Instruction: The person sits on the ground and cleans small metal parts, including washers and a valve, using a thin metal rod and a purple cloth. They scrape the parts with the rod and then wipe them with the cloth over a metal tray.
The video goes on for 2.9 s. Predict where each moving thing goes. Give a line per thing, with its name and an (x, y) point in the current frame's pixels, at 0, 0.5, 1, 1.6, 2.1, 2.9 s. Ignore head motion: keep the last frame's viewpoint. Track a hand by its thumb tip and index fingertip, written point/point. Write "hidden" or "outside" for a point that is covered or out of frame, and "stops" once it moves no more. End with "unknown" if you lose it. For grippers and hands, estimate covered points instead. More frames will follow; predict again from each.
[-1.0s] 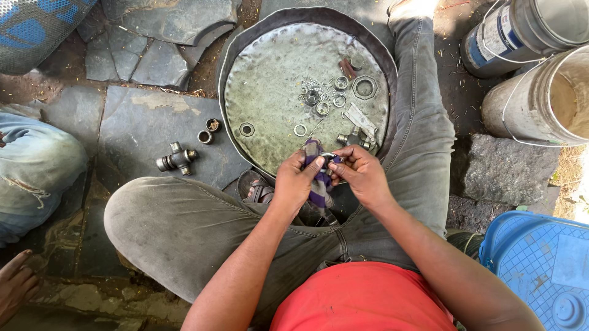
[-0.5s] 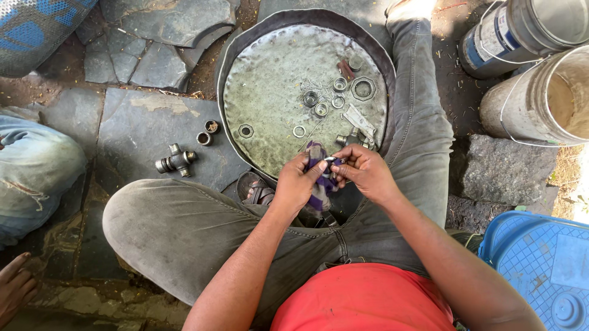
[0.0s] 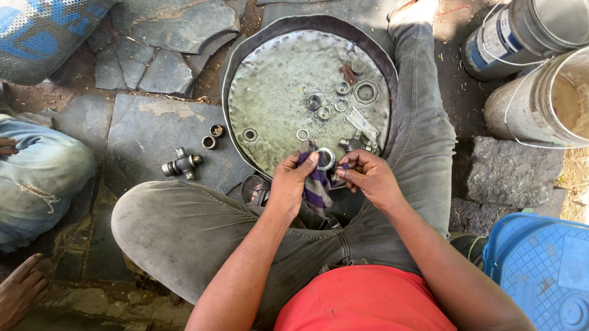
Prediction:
purple and grey striped cloth: (316, 182) (316, 186) (314, 177) (315, 179) (315, 179) (303, 149)
shiny metal ring: (324, 158) (330, 166) (331, 165) (328, 165) (328, 165) (340, 159)
left hand: (315, 157)/(318, 157) (318, 157)/(325, 166) (318, 160)/(322, 164) (320, 158)/(325, 163) (315, 157)/(323, 162) (310, 162)/(294, 138)
right hand: (341, 173)/(342, 162) (341, 174)/(336, 164) (339, 172)/(336, 158) (336, 175)/(331, 154) (336, 177)/(331, 153) (348, 168)/(345, 147)

